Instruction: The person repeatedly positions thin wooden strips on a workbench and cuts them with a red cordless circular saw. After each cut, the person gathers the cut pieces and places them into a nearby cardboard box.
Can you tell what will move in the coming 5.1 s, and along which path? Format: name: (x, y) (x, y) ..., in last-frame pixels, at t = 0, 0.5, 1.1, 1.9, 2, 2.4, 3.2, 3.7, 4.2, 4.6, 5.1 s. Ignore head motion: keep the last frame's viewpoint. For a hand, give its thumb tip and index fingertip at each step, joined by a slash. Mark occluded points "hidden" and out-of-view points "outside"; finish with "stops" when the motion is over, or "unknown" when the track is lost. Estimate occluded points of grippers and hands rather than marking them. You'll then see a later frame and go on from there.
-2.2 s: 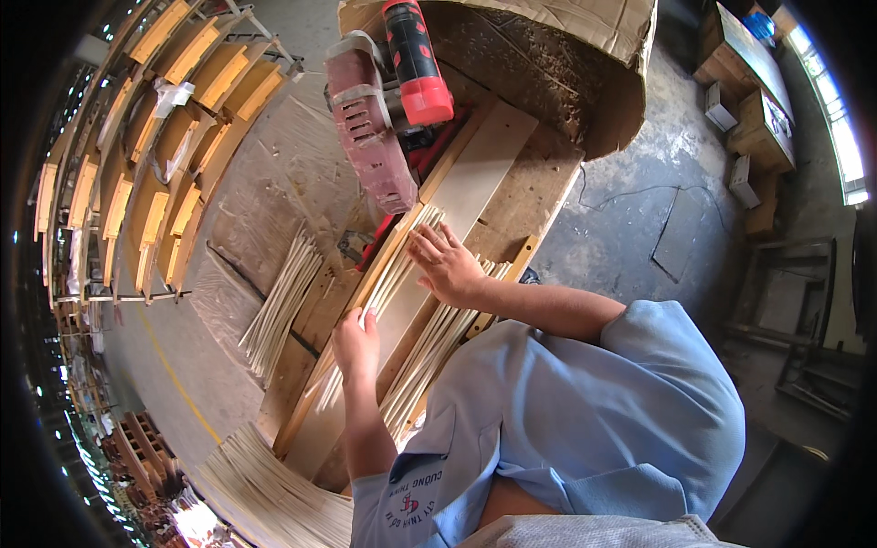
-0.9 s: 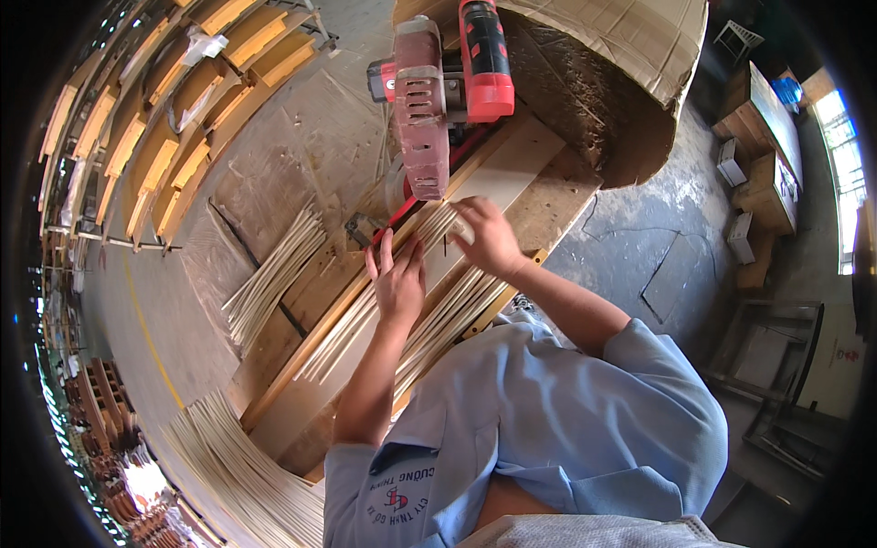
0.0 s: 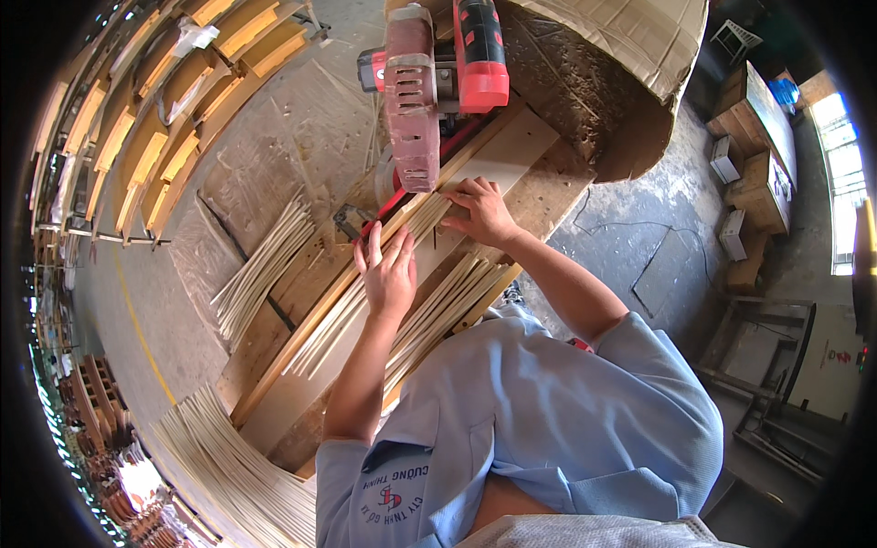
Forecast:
right hand: (444, 223)/(442, 193) (444, 223)/(443, 193) (444, 224)/(444, 198) (443, 223)/(448, 200) (444, 223)/(447, 200) (443, 223)/(446, 201) (445, 221)/(446, 204) (446, 216)/(446, 209) (443, 213)/(441, 207) (441, 245)/(436, 211) (435, 260)/(435, 216)

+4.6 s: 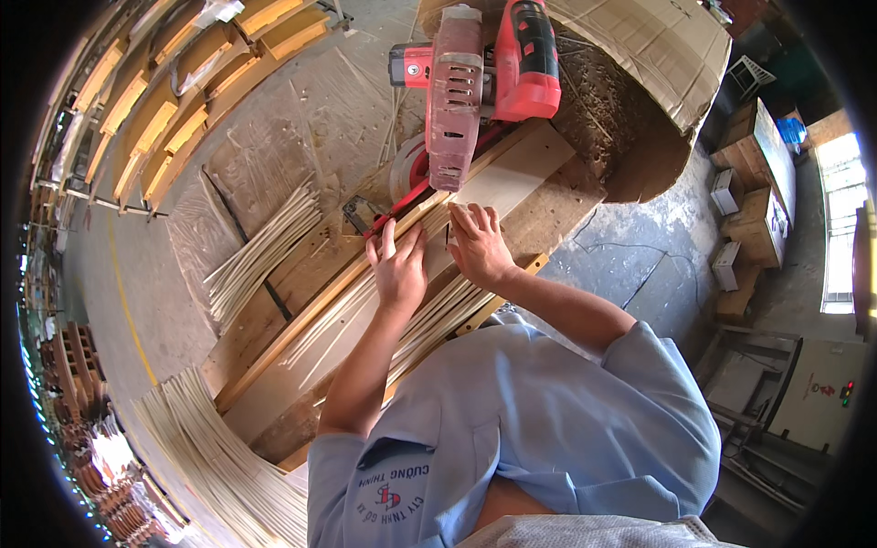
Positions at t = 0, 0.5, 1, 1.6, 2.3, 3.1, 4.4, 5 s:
red circular miter saw: (471, 84) (471, 84) (471, 84) (471, 84) (485, 94) (465, 119) (484, 128) (475, 133)
right hand: (450, 247)/(449, 213) (443, 262)/(448, 218) (441, 266)/(446, 217) (453, 245)/(453, 207) (486, 23)/(489, 23) (493, 76)/(487, 69) (483, 191)/(477, 153) (481, 208)/(475, 170)

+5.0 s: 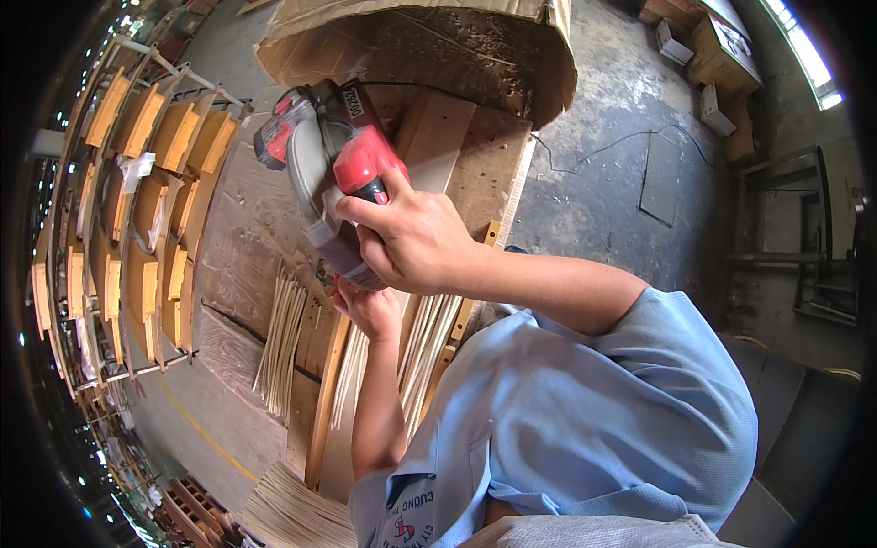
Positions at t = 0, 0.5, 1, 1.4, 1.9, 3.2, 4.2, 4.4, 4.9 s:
red circular miter saw: (333, 175) (337, 177) (338, 177) (343, 181) (309, 148) stops
bundle of thin wooden strips: (355, 342) (356, 343) (355, 342) (355, 342) (354, 341) (305, 360) (265, 350) stops
left hand: (379, 273)/(372, 264) (381, 270)/(372, 262) (353, 276)/(354, 261) (385, 271)/(378, 261) (382, 276)/(380, 263) (319, 347)/(308, 337) (288, 326)/(279, 320) (328, 326)/(319, 318) (404, 326)/(395, 318)
right hand: (371, 237)/(343, 212) (376, 247)/(349, 220) (385, 249)/(356, 224) (397, 257)/(365, 233) (299, 107)/(321, 63) (344, 305)/(350, 312) (405, 335)/(390, 326) (427, 312)/(409, 305) (436, 305)/(426, 294)

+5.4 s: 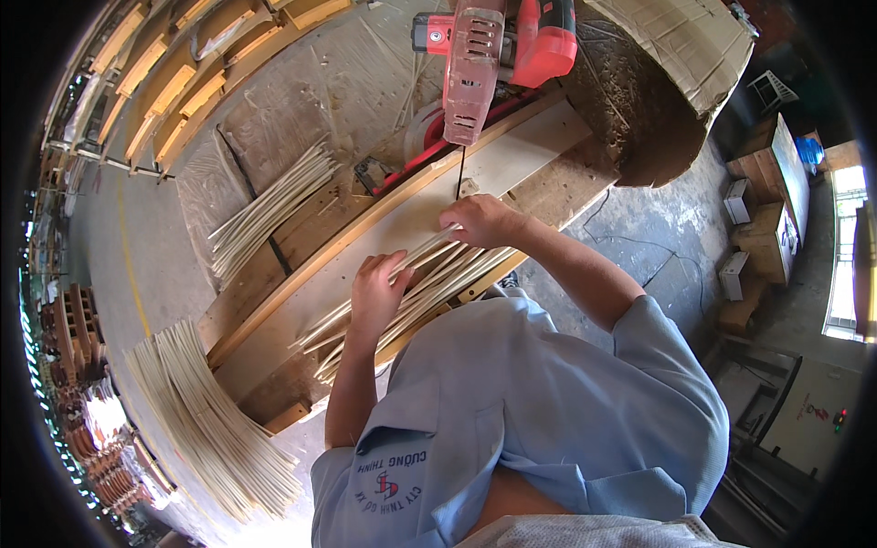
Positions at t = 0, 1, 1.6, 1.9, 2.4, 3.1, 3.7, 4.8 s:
bundle of thin wooden strips: (391, 278) (395, 287) (396, 288) (396, 287) (359, 276) (278, 243) (343, 249) (394, 234)
left hand: (408, 269)/(403, 253) (417, 280)/(403, 274) (420, 281)/(405, 282) (421, 281)/(404, 284) (397, 270)/(386, 267) (390, 216)/(393, 206) (399, 271)/(386, 250) (381, 244)/(383, 265)
right hand: (451, 239)/(446, 228) (462, 250)/(454, 244) (469, 263)/(461, 251) (468, 263)/(459, 248) (448, 241)/(449, 228) (373, 258)/(371, 248) (441, 233)/(454, 222) (430, 243)/(429, 198)

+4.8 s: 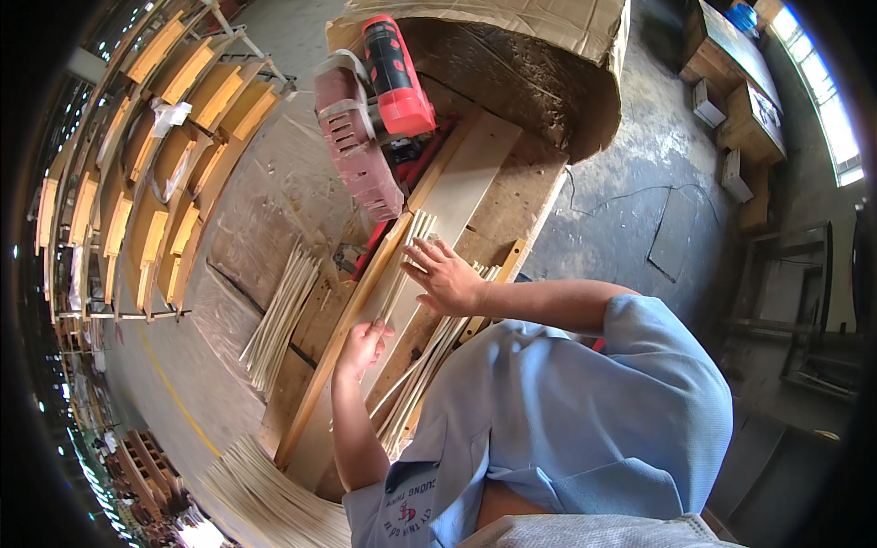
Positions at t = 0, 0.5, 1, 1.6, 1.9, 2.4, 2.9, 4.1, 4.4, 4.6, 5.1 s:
bundle of thin wooden strips: (386, 307) (383, 308) (380, 309) (379, 311) (378, 313) (370, 311) stops
left hand: (379, 320)/(390, 335) (377, 319)/(386, 339) (375, 319)/(381, 338) (375, 321)/(379, 339) (376, 320)/(381, 340) (368, 319)/(367, 342) (366, 319)/(361, 341) (405, 275)/(399, 259) (408, 265)/(403, 250) stops
right hand: (419, 302)/(400, 264) (421, 301)/(403, 258) (422, 305)/(400, 259) (421, 307)/(398, 259) (423, 305)/(400, 260) (422, 307)/(396, 257) (423, 305)/(395, 255) (425, 298)/(400, 238) (425, 297)/(397, 242) (423, 277)/(409, 232) (433, 228)/(430, 222)

